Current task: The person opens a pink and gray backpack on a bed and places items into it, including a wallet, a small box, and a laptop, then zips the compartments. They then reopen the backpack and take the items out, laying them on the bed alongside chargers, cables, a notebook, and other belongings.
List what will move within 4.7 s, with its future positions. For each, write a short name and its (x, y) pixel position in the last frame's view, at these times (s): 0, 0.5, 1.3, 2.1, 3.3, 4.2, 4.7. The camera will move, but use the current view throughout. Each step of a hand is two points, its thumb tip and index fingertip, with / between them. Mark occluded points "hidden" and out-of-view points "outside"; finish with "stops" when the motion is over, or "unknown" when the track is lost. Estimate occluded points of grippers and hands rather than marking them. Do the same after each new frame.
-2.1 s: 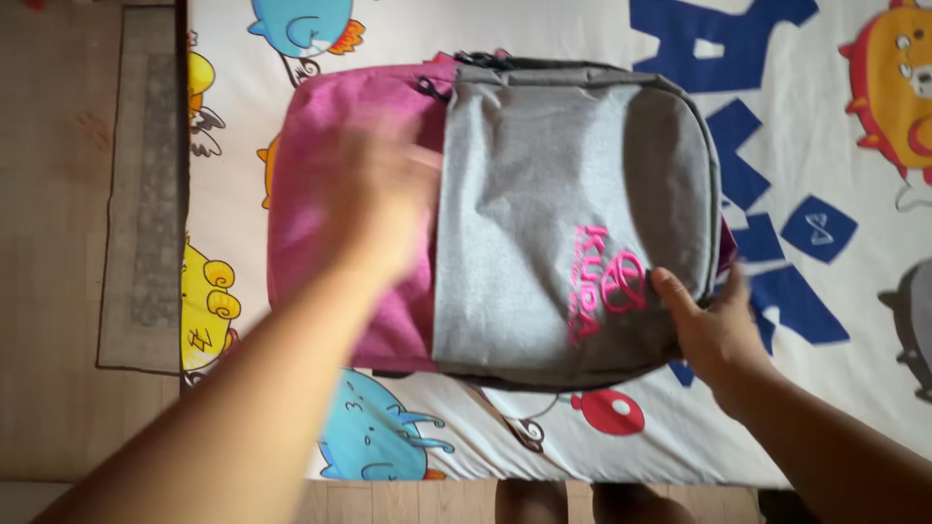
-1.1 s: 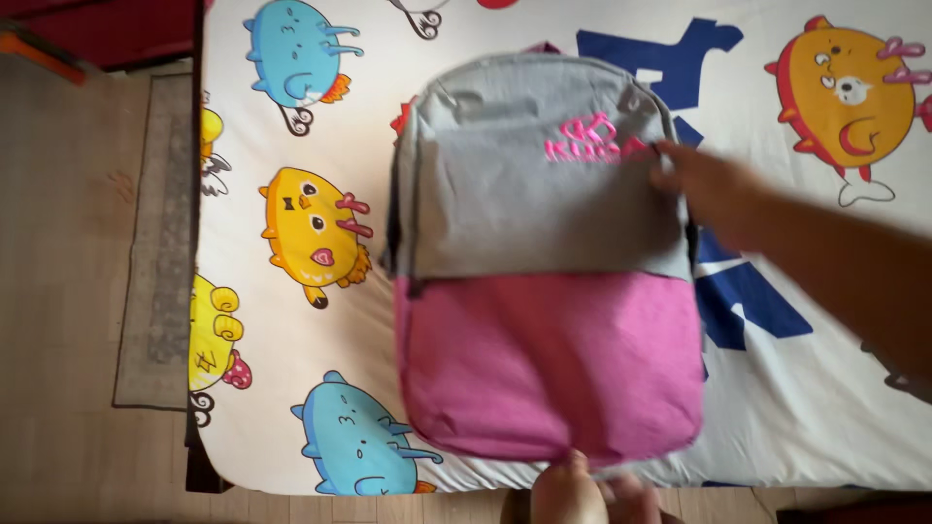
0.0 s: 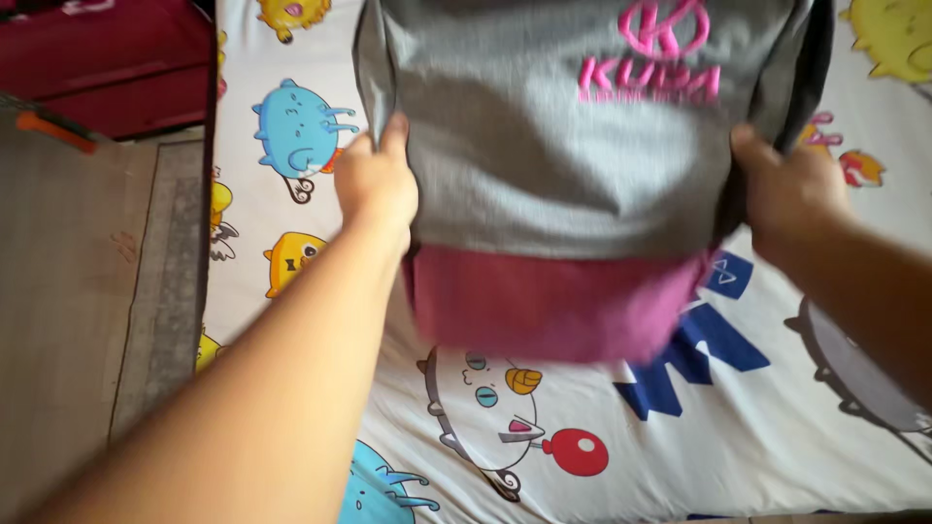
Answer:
pink and gray backpack: (575, 167) (581, 179) (684, 221) (414, 226) (552, 200) (732, 167) (819, 153)
left hand: (399, 122)/(400, 149) (432, 204)/(438, 205) (613, 6)/outside (206, 107)/(176, 115) outside outside outside/(689, 18)
right hand: (739, 138)/(739, 171) (783, 172)/(787, 125) (689, 482)/(651, 425) (605, 414)/(539, 316) (726, 326)/(752, 174) (860, 196)/outside outside

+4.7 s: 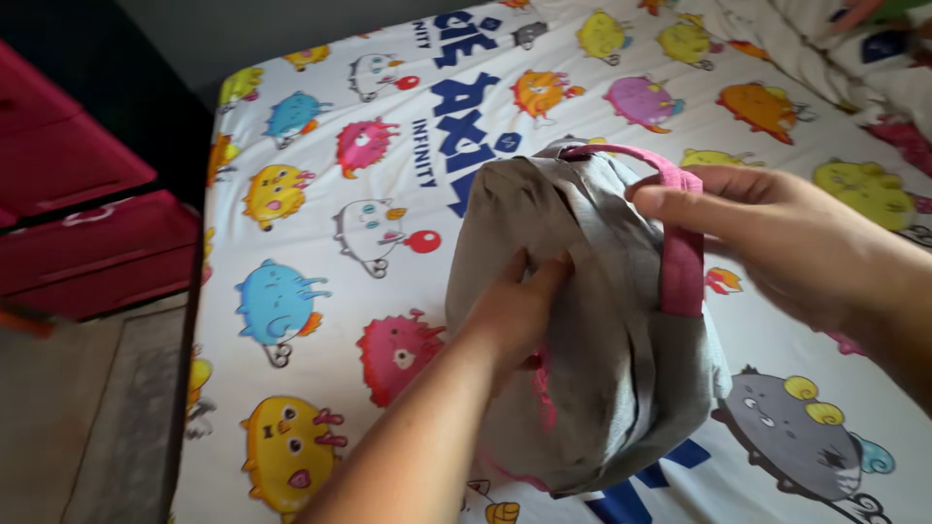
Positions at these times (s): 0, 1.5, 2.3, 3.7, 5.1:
pink and gray backpack: (585, 320) (614, 359) (400, 408) (422, 434) (400, 428)
left hand: (567, 252)/(523, 251) (434, 385)/(441, 383) (217, 420)/(208, 436) (351, 355)/(347, 347) (340, 440)/(340, 450)
right hand: (666, 220)/(660, 218) (747, 310)/(757, 315) (523, 360)/(533, 371) (347, 395)/(382, 371) (368, 356)/(388, 355)

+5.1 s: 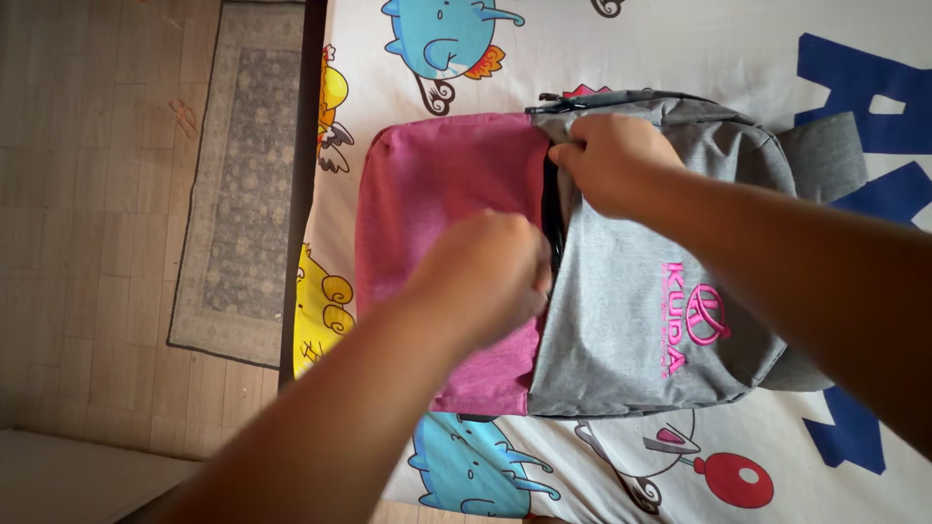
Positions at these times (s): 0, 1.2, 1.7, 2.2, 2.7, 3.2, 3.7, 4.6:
pink and gray backpack: (575, 259) (586, 262) (579, 268) (580, 263) (511, 256) (511, 256) (511, 256) (558, 255)
tan wallet: hidden hidden hidden (546, 296) (616, 266) outside outside hidden
left hand: (533, 281)/(529, 291) (513, 266)/(483, 224) (511, 291)/(471, 247) (506, 285)/(484, 242) (628, 265)/(528, 262) outside/(931, 409) outside/(925, 388) (528, 246)/(511, 236)
right hand: (557, 153)/(580, 157) (616, 307)/(634, 287) (525, 319)/(515, 281) (533, 274)/(535, 256) (715, 253)/(686, 255) outside outside (640, 282)/(583, 246)

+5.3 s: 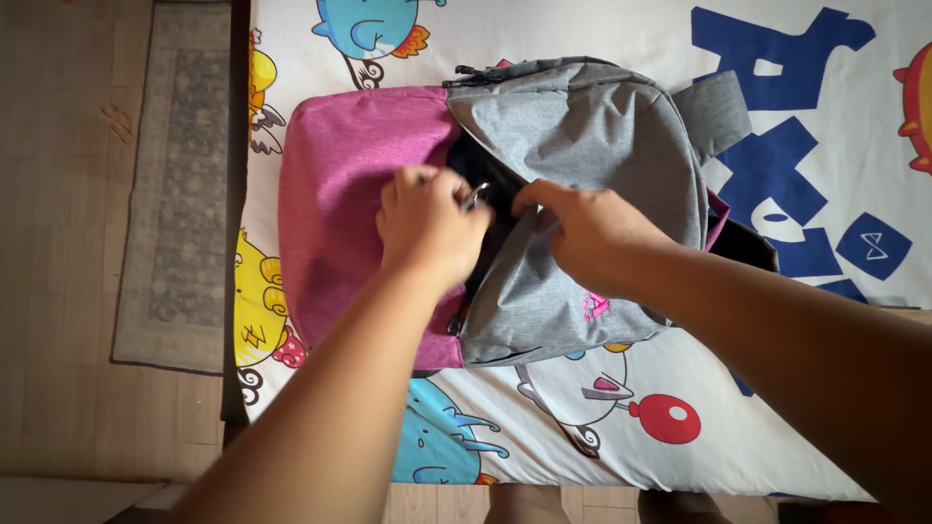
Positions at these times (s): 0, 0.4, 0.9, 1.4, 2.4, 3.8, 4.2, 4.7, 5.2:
pink and gray backpack: (495, 218) (498, 210) (497, 216) (497, 216) (497, 216) (492, 214) (468, 199) (417, 192) (417, 192)
bunch of keys with black strap: (478, 196) (413, 168) (866, 258) outside hidden hidden hidden hidden outside
teal power bank: hidden hidden hidden hidden hidden (440, 197) (599, 204) outside outside
left hand: (485, 211)/(464, 205) (383, 103)/(399, 112) (813, 196)/(793, 209) outside (454, 209)/(448, 172) (420, 237)/(410, 160) (459, 183)/(444, 168) outside outside
right hand: (566, 237)/(517, 209) (555, 245)/(519, 200) outside/(824, 247) outside (751, 206)/(694, 180) (424, 229)/(452, 206) (706, 216)/(677, 186) outside outside

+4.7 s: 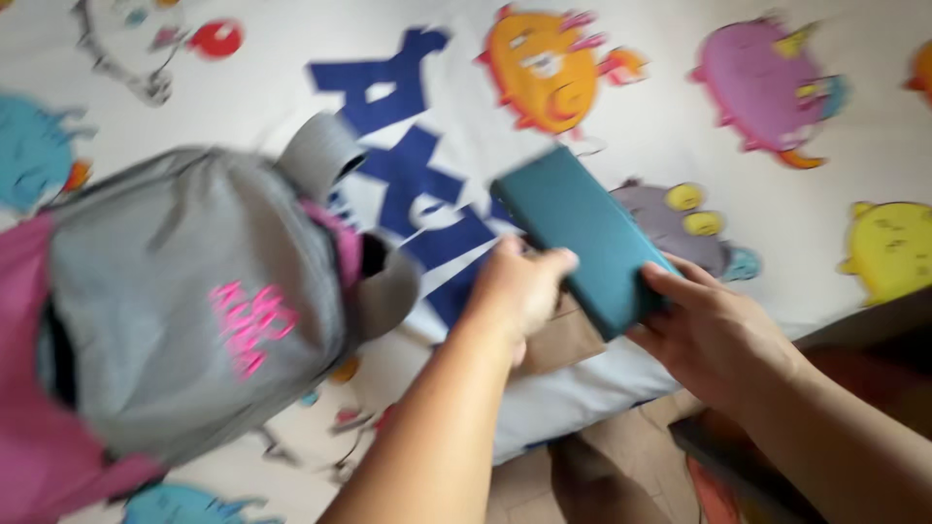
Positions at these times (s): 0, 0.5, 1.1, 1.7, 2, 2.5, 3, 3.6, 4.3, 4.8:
pink and gray backpack: (131, 320) (131, 320) (131, 320) (227, 278) (199, 290) (206, 287) (148, 302) (141, 318) (141, 318) (128, 317)
teal power bank: (585, 240) (708, 235) (713, 227) (713, 227) (713, 227) (713, 227) (713, 227) (713, 227) (713, 227) hidden
pink pack of wipes: hidden hidden hidden hidden hidden hidden (235, 266) (568, 195) (532, 196) (532, 196)
left hand: (572, 256)/(553, 244) (686, 281)/(656, 268) (337, 207)/(344, 194) (102, 331)/(108, 296) (54, 351)/(39, 283) (42, 339)/(9, 290) (127, 301)/(131, 280) (485, 265)/(479, 253) (314, 343)/(319, 340) (216, 370)/(220, 373)
right hand: (656, 269)/(645, 257) (767, 261)/(760, 253) (575, 203)/(571, 185) (103, 281)/(118, 278) (129, 315)/(116, 298) (168, 332)/(158, 299) (251, 304)/(237, 240) (578, 189)/(581, 178) (470, 227)/(462, 219) (248, 397)/(206, 392)

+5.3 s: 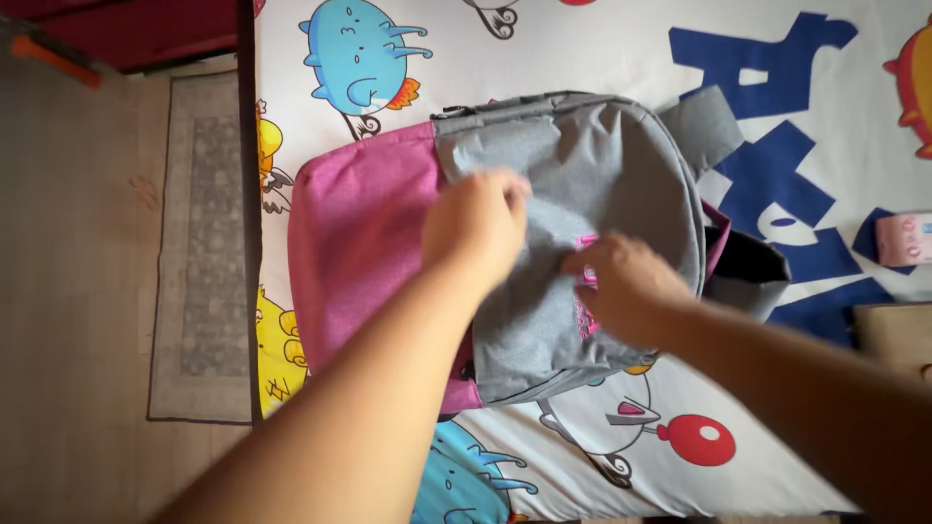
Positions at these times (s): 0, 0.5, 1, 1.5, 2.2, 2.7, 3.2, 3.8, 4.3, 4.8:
pink and gray backpack: (498, 255) (530, 252) (520, 227) (519, 237) (506, 239) (504, 233) (496, 230) (512, 201) (514, 225) (533, 220)
left hand: (519, 189)/(525, 185) (453, 112)/(458, 92) (494, 101)/(492, 103) (474, 116)/(482, 107) (604, 97)/(626, 73) (614, 118)/(634, 108) (701, 214)/(638, 216) (729, 191)/(690, 223) (724, 302)/(666, 310) (598, 257)/(575, 288)
right hand: (576, 290)/(561, 268) (551, 98)/(530, 89) (497, 109)/(508, 101) (530, 93)/(548, 98) (699, 147)/(710, 159) (741, 193)/(749, 220) (726, 233)/(718, 262) (729, 244)/(733, 255) (676, 357)/(674, 375) (543, 389)/(548, 416)

